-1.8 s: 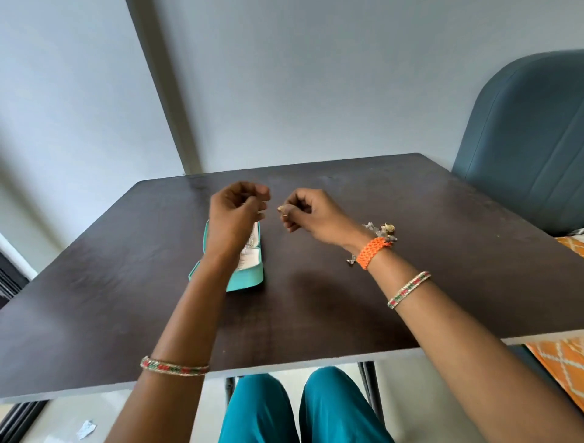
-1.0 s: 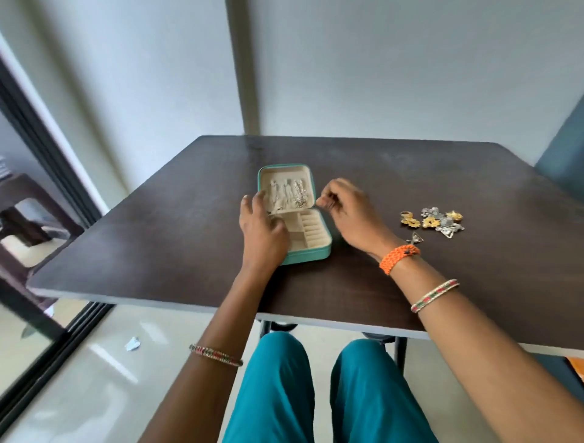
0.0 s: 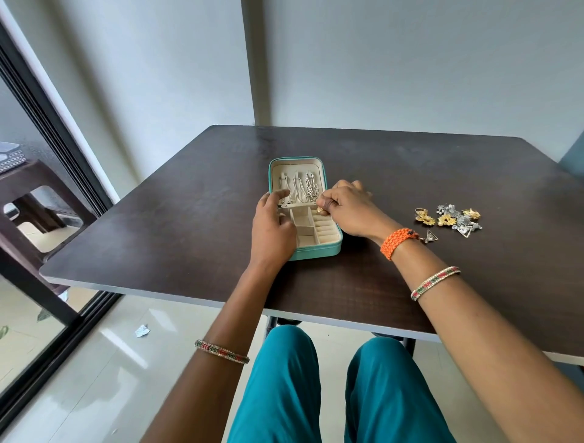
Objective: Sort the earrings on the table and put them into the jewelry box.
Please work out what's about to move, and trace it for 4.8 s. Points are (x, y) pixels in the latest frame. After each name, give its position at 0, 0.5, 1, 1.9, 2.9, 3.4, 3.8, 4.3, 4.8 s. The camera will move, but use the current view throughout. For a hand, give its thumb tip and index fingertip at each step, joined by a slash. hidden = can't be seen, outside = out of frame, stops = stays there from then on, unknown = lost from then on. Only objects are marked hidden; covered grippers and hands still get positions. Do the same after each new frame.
teal jewelry box: (304, 211) (304, 210) (304, 210) (319, 212) stops
small gold earring: (321, 210) (317, 210) (323, 212) (335, 215) stops
small gold earring: (421, 212) (421, 212) (421, 212) (422, 215) (334, 214) (335, 218) stops
left hand: (280, 219)/(288, 191) (279, 218)/(289, 192) (280, 218)/(291, 192) (290, 220)/(296, 186) (290, 222)/(298, 189) (291, 222)/(300, 192) (290, 223)/(301, 195) stops
right hand: (318, 199)/(317, 214) (312, 205)/(325, 196) (314, 208)/(330, 195) (433, 207)/(418, 212) (343, 215)/(332, 216) (341, 211)/(339, 216) (333, 221)/(347, 214) (357, 194)/(377, 195) (497, 223)/(486, 220)

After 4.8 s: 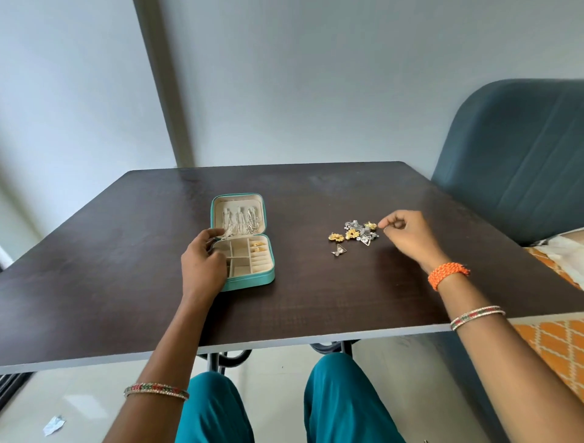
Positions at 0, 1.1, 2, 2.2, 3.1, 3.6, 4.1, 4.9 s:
small gold earring: (372, 226) (386, 211) (260, 249) stops
small gold earring: (368, 225) (368, 225) (368, 225) (368, 225) (368, 225) (368, 225) (362, 228) (273, 250)
left hand: (214, 255)/(224, 230) (217, 248)/(232, 241) (216, 250)/(233, 244) stops
right hand: (387, 230)/(378, 229) (387, 213)/(385, 218) (263, 246)/(263, 251) (260, 250)/(260, 253) (275, 227)/(285, 236) (373, 224)/(368, 218) (364, 225)/(362, 230) (275, 245)/(274, 249)

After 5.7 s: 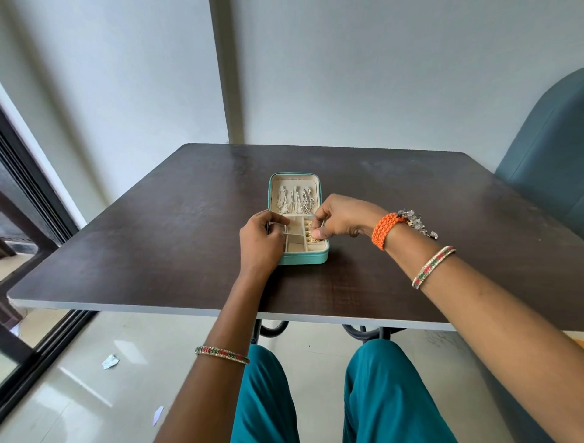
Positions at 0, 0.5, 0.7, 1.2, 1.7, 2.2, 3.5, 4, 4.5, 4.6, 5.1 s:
teal jewelry box: (297, 220) (298, 220) (299, 220) (293, 207) stops
small gold earring: (313, 237) (314, 236) (315, 236) (281, 220) stops
triangular silver earring: (393, 239) (393, 239) (393, 239) (393, 239) (393, 239) (395, 239) hidden (345, 214) stops
triangular silver earring: (420, 235) (420, 235) (420, 235) (420, 235) (420, 235) (421, 236) (359, 211) (364, 210) (354, 210) stops
left hand: (271, 226)/(288, 224) (271, 227)/(288, 225) (276, 224)/(284, 220) (303, 225)/(309, 217) (397, 213)/(385, 219) (398, 243)/(388, 239) (345, 203)/(344, 204) (340, 202)/(339, 207) (340, 203)/(342, 204) (341, 202)/(343, 203) (328, 200)/(339, 192)
right hand: (313, 236)/(314, 236) (311, 236)/(323, 220) (313, 229)/(323, 217) (439, 211)/(427, 213) (430, 222)/(420, 223) (408, 234)/(409, 231) (354, 213)/(346, 206) (366, 206)/(358, 200) (352, 204)/(350, 202) (351, 204)/(349, 202) (383, 189)/(374, 182)

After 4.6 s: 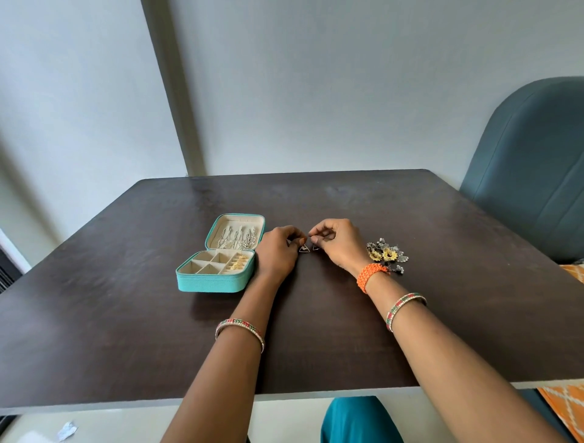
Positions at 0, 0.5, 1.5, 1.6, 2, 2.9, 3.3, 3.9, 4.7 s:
gold and green pearl earring: hidden hidden hidden hidden hidden (371, 240) (338, 258) (284, 282) (283, 279)
gold and green pearl earring: (390, 255) (390, 255) (391, 251) (392, 251) (403, 236) (408, 227) (358, 259) (301, 281) (289, 284)
left hand: (301, 238)/(304, 238) (286, 237)/(298, 227) (375, 241)/(362, 247) (377, 241)/(364, 246) (382, 239)/(372, 244) (376, 232)/(374, 238) (333, 250)/(340, 252) (284, 264)/(283, 272) (277, 266)/(281, 269)
right hand: (312, 239)/(310, 237) (343, 222)/(332, 215) (381, 245)/(385, 248) (384, 242)/(385, 245) (396, 228)/(391, 229) (402, 220)/(401, 219) (352, 253)/(347, 250) (302, 263)/(301, 268) (292, 272)/(293, 271)

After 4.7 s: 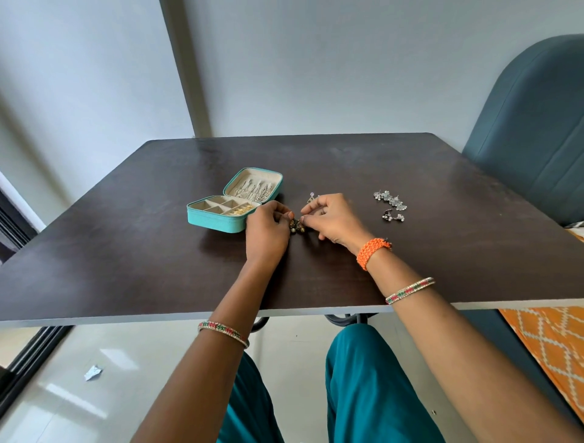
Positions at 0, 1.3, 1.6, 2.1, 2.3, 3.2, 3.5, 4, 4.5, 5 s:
silver dangling earring: (393, 216) (393, 216) (393, 216) (393, 216) (393, 216) (393, 216) (398, 217) (379, 192) (368, 182) (369, 178)
silver dangling earring: (398, 204) (398, 204) (398, 204) (398, 204) (398, 204) (398, 204) (398, 204) (398, 204) (380, 197) (389, 181)
left hand: (287, 213)/(291, 216) (291, 214)/(290, 218) (290, 213)/(289, 218) (288, 213)/(287, 218) (288, 212)/(287, 216) (382, 193)/(374, 205) (389, 201)/(386, 210) (372, 176)/(375, 181) (368, 171)/(369, 171) (366, 169)/(367, 170)
right hand: (302, 219)/(303, 217) (304, 216)/(302, 215) (306, 216)/(304, 211) (301, 220)/(301, 216) (297, 221)/(296, 217) (432, 196)/(426, 200) (420, 188)/(421, 202) (391, 177)/(387, 180) (374, 186)/(384, 192) (388, 166)/(387, 167)

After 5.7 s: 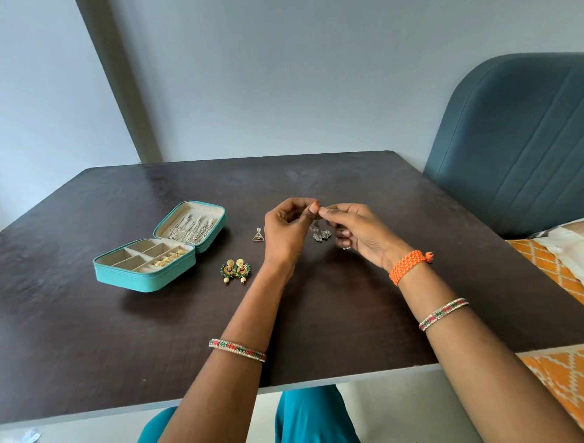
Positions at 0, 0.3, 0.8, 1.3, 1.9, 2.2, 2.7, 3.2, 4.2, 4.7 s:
silver dangling earring: (316, 219) (325, 218) (324, 221) (317, 222) (315, 221) (319, 221) (325, 213) (323, 214) (311, 214) (315, 206)
silver dangling earring: (344, 240) (351, 241) (355, 244) (344, 223) (334, 213) (341, 209) (346, 210) hidden hidden hidden
right hand: (318, 211)/(317, 217) (321, 210)/(321, 216) (326, 210)/(323, 217) (342, 220)/(330, 207) (337, 209)/(326, 200) (342, 202)/(336, 196) (333, 204)/(327, 196) (319, 207)/(323, 209) (330, 206)/(326, 212) (319, 208)/(320, 205)

